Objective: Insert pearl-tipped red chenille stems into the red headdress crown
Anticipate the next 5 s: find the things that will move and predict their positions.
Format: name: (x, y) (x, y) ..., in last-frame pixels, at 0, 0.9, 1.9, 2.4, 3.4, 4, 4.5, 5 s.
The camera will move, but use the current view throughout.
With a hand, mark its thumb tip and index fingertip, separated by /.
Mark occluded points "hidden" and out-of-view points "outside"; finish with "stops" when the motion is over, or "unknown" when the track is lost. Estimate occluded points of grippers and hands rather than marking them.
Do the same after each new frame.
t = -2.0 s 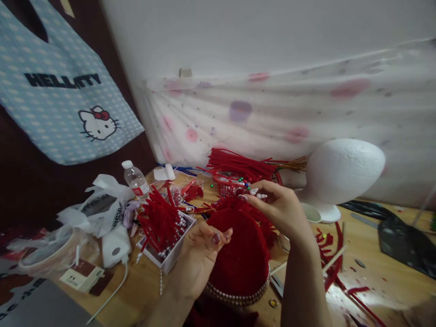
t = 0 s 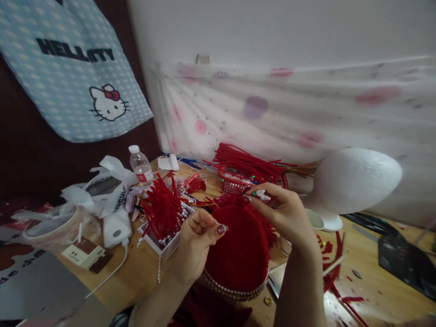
left hand: (227, 228)/(213, 225) (185, 197)/(179, 219) (211, 211)/(205, 210) (206, 208)/(209, 209) (213, 218)/(203, 204) (233, 209)/(242, 205) (242, 201)/(243, 201) (243, 201)/(244, 202)
right hand: (250, 198)/(247, 196) (252, 197)/(248, 198) (252, 199)/(248, 198) (250, 199)/(247, 198) (250, 199)/(246, 199) (251, 197)/(245, 200) (248, 198)/(245, 185) (250, 219)/(240, 212)

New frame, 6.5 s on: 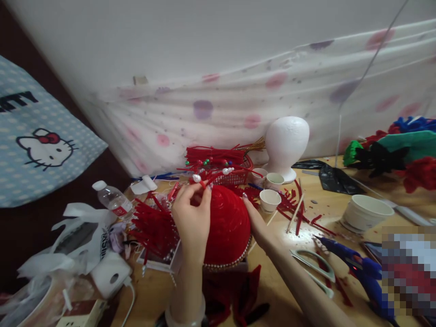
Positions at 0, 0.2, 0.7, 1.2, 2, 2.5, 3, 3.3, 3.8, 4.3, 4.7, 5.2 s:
red pearl-trimmed headdress: (221, 223) (221, 232) (229, 232) (228, 230) (232, 228) (225, 228) (218, 229) (218, 229) (223, 228) stops
left hand: (207, 188)/(206, 185) (203, 202)/(201, 197) (215, 198)/(214, 193) (213, 196)/(210, 188) (219, 205)/(215, 188) (218, 208)/(206, 210) (220, 209)/(211, 197) (215, 201)/(211, 188) (208, 193)/(210, 196) (207, 194)/(209, 195) (207, 196)/(209, 198) (206, 196)/(210, 201)

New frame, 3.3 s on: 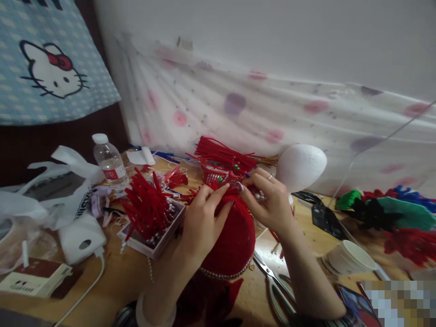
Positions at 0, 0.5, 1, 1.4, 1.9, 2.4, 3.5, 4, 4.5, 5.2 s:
left hand: (228, 202)/(228, 187) (222, 192)/(223, 195) (221, 192)/(221, 194) (220, 194)/(220, 197) (220, 194)/(222, 201) (220, 194)/(221, 194) unknown
right hand: (240, 188)/(244, 195) (254, 203)/(252, 202) (234, 205)/(229, 206) (236, 206)/(229, 205) (229, 218)/(226, 204) (230, 216)/(225, 208) (227, 215)/(219, 208) (224, 209)/(221, 201) (216, 194)/(214, 195) (215, 193)/(214, 196)

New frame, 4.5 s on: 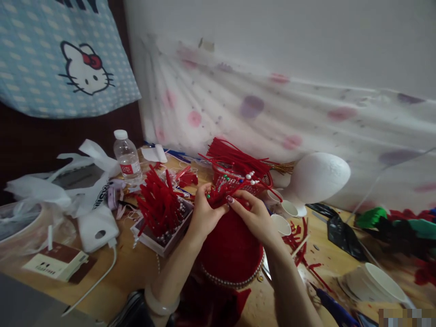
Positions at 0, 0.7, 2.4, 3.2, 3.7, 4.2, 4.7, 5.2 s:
red pearl-trimmed headdress: (231, 238) (231, 240) (242, 242) (239, 240) (235, 241) (235, 242) (235, 239) (241, 243)
left hand: (229, 203)/(212, 185) (235, 206)/(223, 188) (235, 208)/(231, 194) (234, 204)/(216, 181) (230, 213)/(198, 191) (227, 219)/(231, 213) (238, 230)/(233, 226) (235, 231)/(232, 230)

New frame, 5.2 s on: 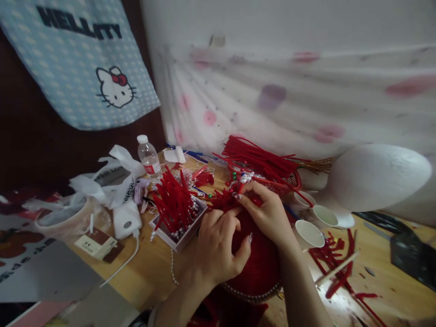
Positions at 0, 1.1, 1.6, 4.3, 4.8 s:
left hand: (244, 236)/(240, 234) (238, 234)/(237, 232) (216, 216)/(218, 212) unknown
right hand: (239, 196)/(239, 198) (257, 190)/(247, 189) (254, 192)/(243, 186) unknown

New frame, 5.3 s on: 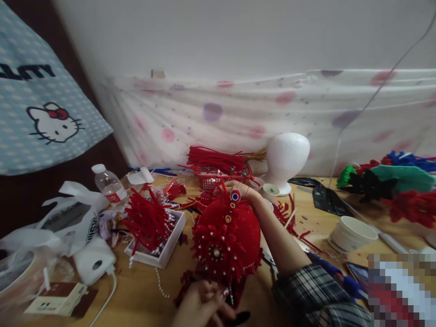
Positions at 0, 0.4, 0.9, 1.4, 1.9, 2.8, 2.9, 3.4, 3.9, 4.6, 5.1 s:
left hand: (224, 288)/(223, 296) (209, 205)/(210, 200) (232, 192)/(231, 189) (242, 188)/(236, 186) (235, 190)/(229, 191) (237, 195)/(234, 197) (237, 199)/(235, 196) (229, 207)/(232, 202) (226, 206)/(229, 199) (226, 206)/(228, 199) (225, 208)/(226, 210)

